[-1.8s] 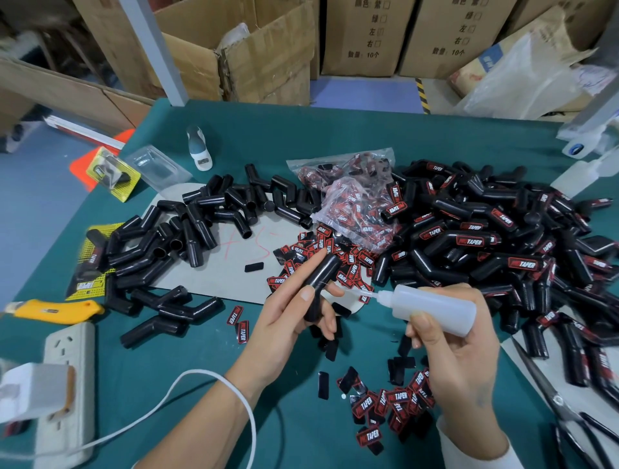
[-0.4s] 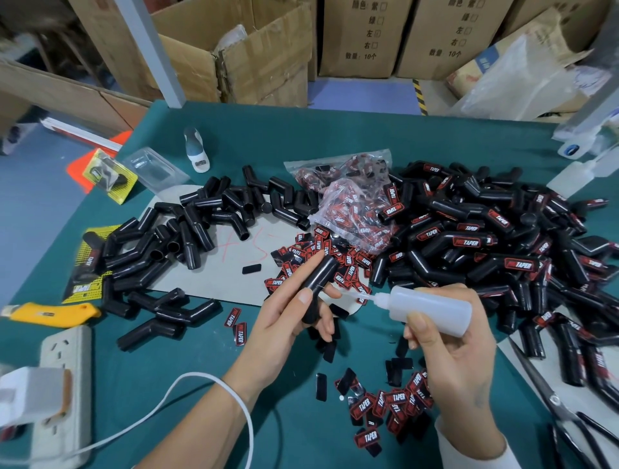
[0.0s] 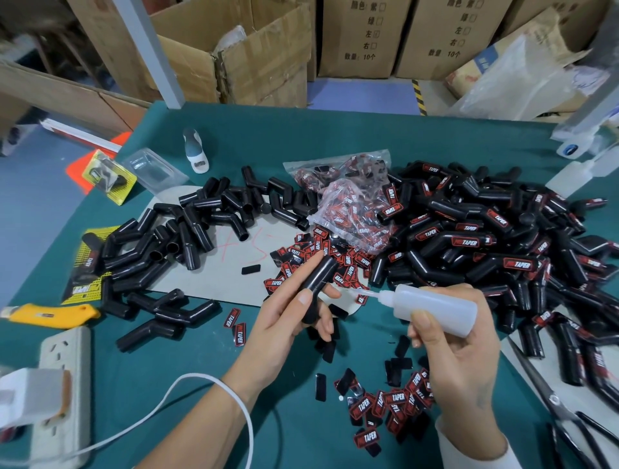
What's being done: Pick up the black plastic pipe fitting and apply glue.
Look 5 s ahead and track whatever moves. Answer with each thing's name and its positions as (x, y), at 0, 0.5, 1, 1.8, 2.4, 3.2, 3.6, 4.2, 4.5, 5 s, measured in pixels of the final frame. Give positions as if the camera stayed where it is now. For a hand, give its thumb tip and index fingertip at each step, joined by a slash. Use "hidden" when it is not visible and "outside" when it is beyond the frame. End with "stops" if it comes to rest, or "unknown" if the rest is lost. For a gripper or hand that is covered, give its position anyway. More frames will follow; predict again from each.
white plastic glue bottle: (431, 309) (430, 309) (438, 307) (442, 306) (445, 306) (429, 311) stops
right hand: (422, 305)/(425, 294) (423, 304)/(425, 294) (431, 302)/(432, 292) (434, 302)/(438, 293) (438, 300)/(442, 291) (419, 306)/(421, 296) stops

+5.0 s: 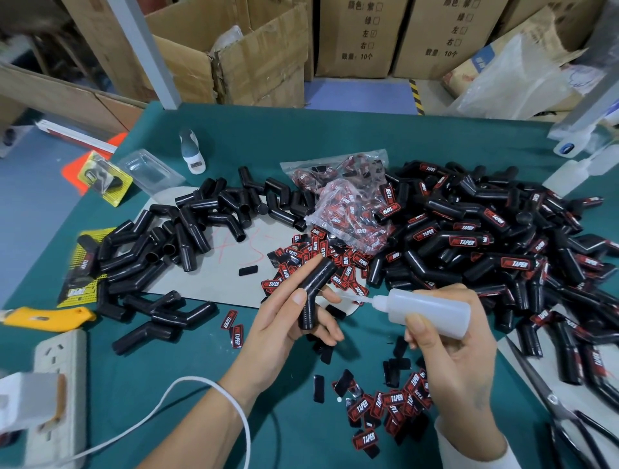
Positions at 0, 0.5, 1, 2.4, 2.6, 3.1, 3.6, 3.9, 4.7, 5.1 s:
white plastic glue bottle: (426, 312) (425, 312) (427, 311) (438, 307) (436, 309) (433, 309) (443, 306) (441, 306) (446, 305) (447, 305)
right hand: (416, 307)/(419, 296) (416, 308)/(418, 296) (418, 306)/(420, 296) (425, 307)/(431, 296) (424, 309)/(431, 297) (421, 308)/(428, 298) (434, 301)/(437, 291) (428, 304)/(435, 293) (434, 304)/(441, 293) (436, 301)/(441, 291)

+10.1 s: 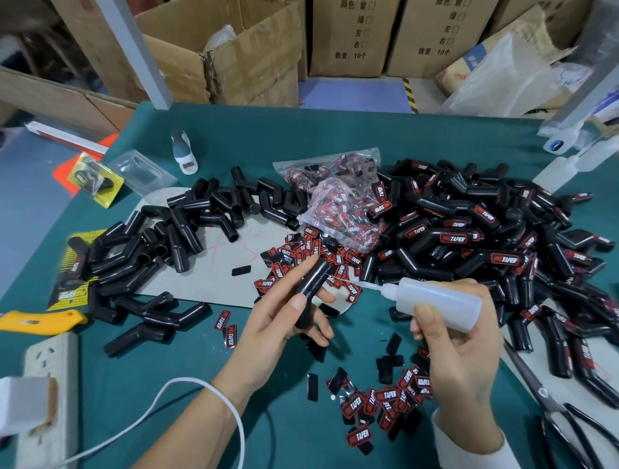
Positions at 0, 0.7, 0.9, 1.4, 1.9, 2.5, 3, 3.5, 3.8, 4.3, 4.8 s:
black angled plastic pipe fitting: (309, 286) (309, 287) (306, 287) (306, 288) (305, 287) (304, 287) (306, 288) (308, 287) (307, 287) (288, 273) (295, 278)
white plastic glue bottle: (435, 304) (436, 302) (433, 303) (433, 304) (436, 303) (436, 303) (419, 308) (417, 310) (418, 309) (429, 285) (385, 290)
left hand: (303, 294)/(311, 259) (301, 293)/(311, 259) (303, 289)/(312, 258) (300, 289)/(312, 260) (300, 288)/(311, 259) (300, 287)/(313, 257) (301, 287)/(314, 259) (302, 289)/(313, 258) (298, 291)/(312, 259) (280, 277)/(294, 251) (287, 278)/(300, 259)
right hand: (422, 302)/(428, 291) (422, 302)/(430, 289) (421, 302)/(428, 290) (421, 300)/(427, 290) (423, 301)/(430, 290) (425, 301)/(430, 290) (410, 303)/(414, 292) (408, 306)/(412, 293) (410, 305)/(412, 293) (419, 280)/(439, 272) (377, 295)/(386, 279)

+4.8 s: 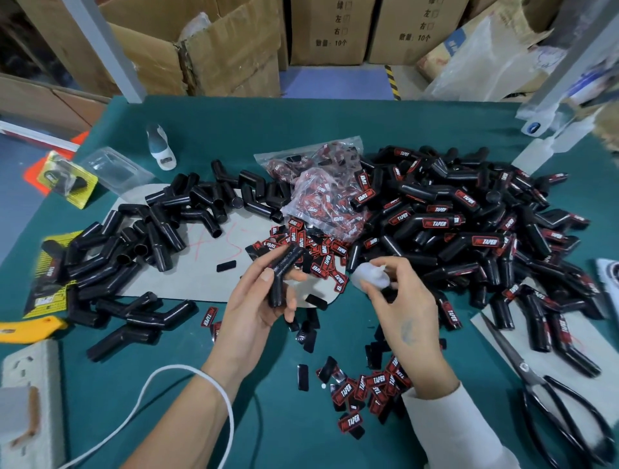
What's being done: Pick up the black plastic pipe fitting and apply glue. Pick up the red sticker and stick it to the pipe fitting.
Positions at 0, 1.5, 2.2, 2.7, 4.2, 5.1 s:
black angled plastic pipe fitting: (280, 271) (293, 279) (293, 278) (287, 282) (308, 294) (309, 294)
left hand: (272, 271)/(285, 251) (294, 285)/(306, 265) (291, 283)/(286, 252) (282, 278)/(282, 257) (304, 294)/(308, 279) (304, 292)/(307, 276)
right hand: (363, 284)/(372, 267) (322, 325)/(326, 305) (332, 310)/(324, 308) (335, 306)/(335, 297) (317, 315)/(324, 316) (317, 314)/(325, 313)

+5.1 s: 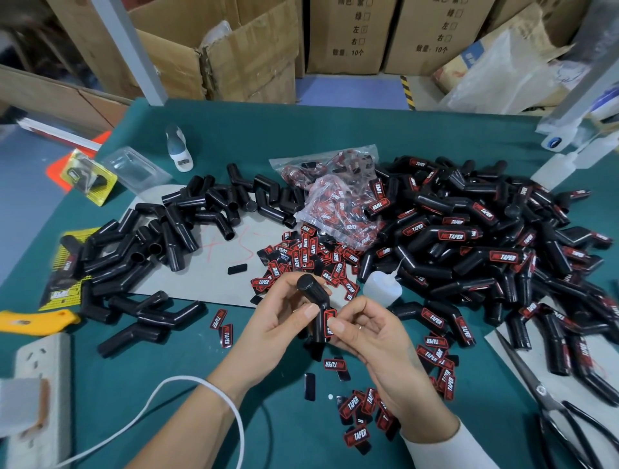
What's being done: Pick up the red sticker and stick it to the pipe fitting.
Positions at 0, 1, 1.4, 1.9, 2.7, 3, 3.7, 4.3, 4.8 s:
black angled plastic pipe fitting: (320, 302) (321, 302) (321, 302) (322, 302) (304, 286) (309, 290) (313, 300) stops
red TAPER sticker: (330, 324) (329, 323) (329, 323) (330, 323) (322, 292) (327, 294) (330, 304) stops
left hand: (316, 299)/(319, 283) (316, 299)/(320, 283) (317, 299)/(320, 283) (316, 303)/(321, 285) (301, 291)/(290, 279) (307, 298)/(296, 285) (315, 306)/(298, 299) stops
right hand: (328, 323)/(336, 322) (326, 323)/(335, 323) (324, 323)/(336, 326) (328, 325)/(336, 327) (342, 305)/(337, 302) (343, 307)/(348, 303) (334, 313)/(335, 309) (336, 318)/(338, 317) (331, 315)/(336, 311)

